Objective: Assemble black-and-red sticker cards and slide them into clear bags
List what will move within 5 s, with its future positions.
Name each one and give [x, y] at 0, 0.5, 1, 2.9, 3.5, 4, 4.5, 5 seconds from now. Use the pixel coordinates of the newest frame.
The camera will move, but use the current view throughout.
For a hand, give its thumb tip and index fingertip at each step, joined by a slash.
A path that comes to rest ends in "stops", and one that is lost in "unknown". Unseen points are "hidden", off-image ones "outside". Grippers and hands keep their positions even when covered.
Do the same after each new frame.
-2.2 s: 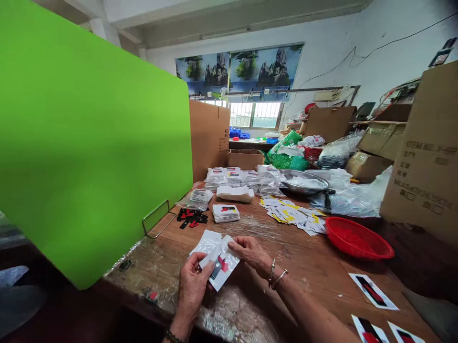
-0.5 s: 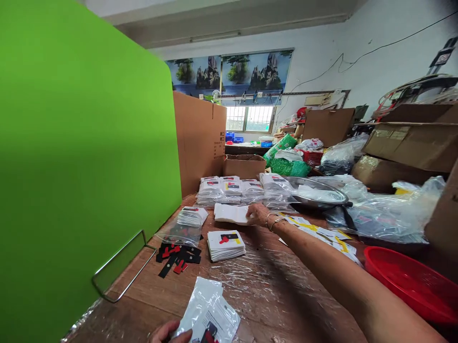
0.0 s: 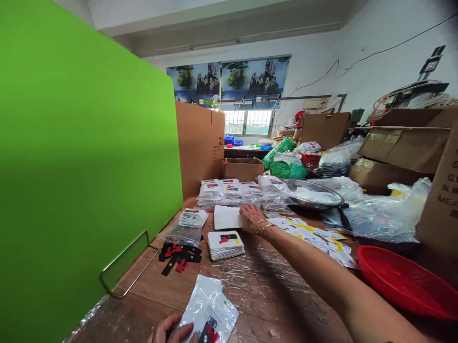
bagged black-and-red sticker card: hidden [210, 337] [214, 324] stops
stack of empty white-backed bags: hidden [239, 202] outside outside [310, 325] [281, 264] [280, 250] [293, 253]
right hand: [245, 226]/[240, 214] [250, 213]/[249, 213] outside unknown

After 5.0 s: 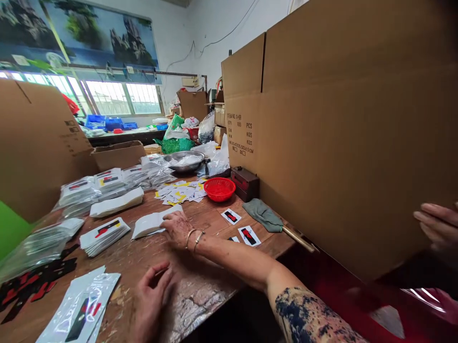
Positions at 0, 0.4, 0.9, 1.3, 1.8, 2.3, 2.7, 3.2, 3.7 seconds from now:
wooden-handled hammer: [298, 238] [298, 238] [298, 238] [298, 238] [298, 238] [298, 238] [298, 238] [308, 247] [290, 231]
left hand: [172, 264]/[166, 260] [178, 294]/[179, 292] [177, 295]/[177, 293] [176, 294]/[177, 292] [175, 296]/[175, 294] [174, 295]/[174, 292] stops
right hand: [165, 232]/[164, 231] [218, 276]/[226, 282] [254, 202]/[246, 195] [254, 193]/[246, 188] [265, 221]/[260, 222] [263, 219]/[258, 221] [265, 225]/[256, 219] [283, 230]/[276, 223] [296, 236]/[290, 234]

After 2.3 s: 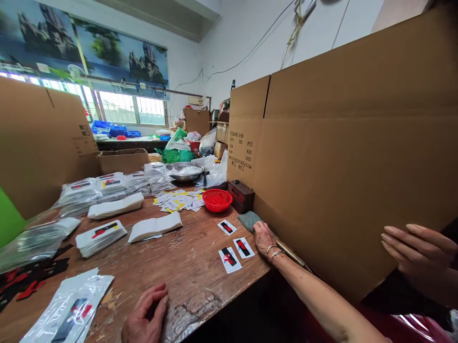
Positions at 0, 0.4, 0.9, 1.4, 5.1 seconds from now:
wooden-handled hammer: [290, 253] [290, 253] [299, 259] [283, 243] [245, 185]
right hand: [257, 230]/[252, 232] [259, 235]/[250, 230] [276, 241]/[269, 234] [287, 248]/[282, 246] [254, 196]/[249, 192]

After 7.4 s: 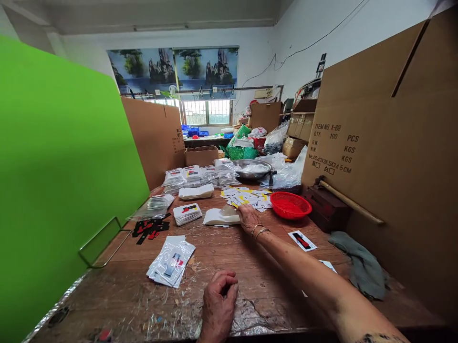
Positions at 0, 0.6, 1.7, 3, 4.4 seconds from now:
clear white-backed bag: [230, 211] [240, 296] [247, 278] [246, 276] [221, 284]
left hand: [237, 285]/[239, 288] [243, 278]/[242, 271] [245, 297]/[238, 292] [236, 289]/[232, 286] [232, 274]/[233, 268]
right hand: [239, 212]/[236, 214] [250, 272]/[246, 266] [239, 296]/[247, 308] [237, 290]/[239, 298] [237, 286]/[230, 278]

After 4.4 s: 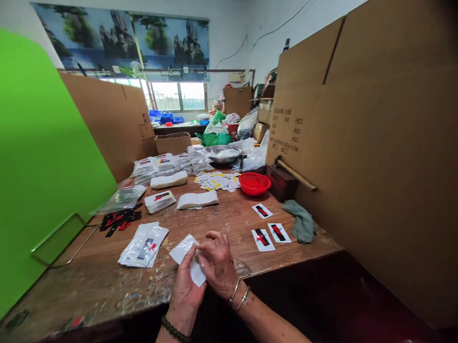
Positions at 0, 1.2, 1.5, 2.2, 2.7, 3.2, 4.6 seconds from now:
black-and-red sticker card: [262, 211] [261, 208] [254, 207] [192, 283] [192, 278] [186, 270] [196, 269]
clear white-backed bag: [188, 258] [189, 260] [183, 262] [172, 264] [177, 265] [178, 265] [201, 266]
left hand: [198, 249]/[199, 244] [198, 250]/[197, 247] [189, 249]/[190, 247] [174, 243]/[178, 249] [182, 247]/[186, 246] [183, 248]/[187, 248] [190, 260]/[194, 256]
right hand: [203, 257]/[196, 251] [260, 199]/[264, 200] [251, 211]/[256, 209] [194, 287]/[200, 279] [196, 283]/[201, 276] [192, 273]/[205, 265] [204, 260]/[218, 261]

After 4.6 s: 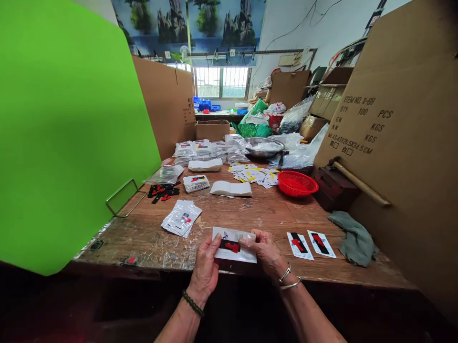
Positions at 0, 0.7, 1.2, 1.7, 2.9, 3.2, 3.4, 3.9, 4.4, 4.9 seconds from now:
black-and-red sticker card: [230, 246] [222, 251] [180, 218] stops
clear white-backed bag: [234, 245] [224, 248] [179, 215] [182, 217] stops
clear white-backed bag: hidden hidden hidden hidden [232, 228] [247, 209] [246, 219] [255, 219] stops
clear white-backed bag: hidden hidden hidden hidden [219, 220] [217, 224] [219, 226] [219, 225] [225, 237] [223, 224]
clear white-backed bag: hidden hidden hidden hidden [227, 218] [230, 219] [232, 221] [239, 183] [230, 184] hidden
left hand: [225, 236]/[227, 234] [221, 239]/[220, 242] [177, 212]/[172, 208] [177, 215]/[177, 210] [221, 223]/[216, 215] [217, 220]/[215, 215] [219, 221]/[218, 216] [217, 221]/[216, 219] [225, 229]/[225, 228] [229, 238]/[222, 235]
right hand: [237, 241]/[249, 246] [225, 230]/[234, 238] [237, 196]/[234, 193] [239, 193]/[240, 197] [236, 219]/[241, 223] [251, 208]/[252, 213] [250, 218]/[249, 223] [242, 182]/[238, 183] [222, 214]/[221, 217] [230, 236]/[234, 242]

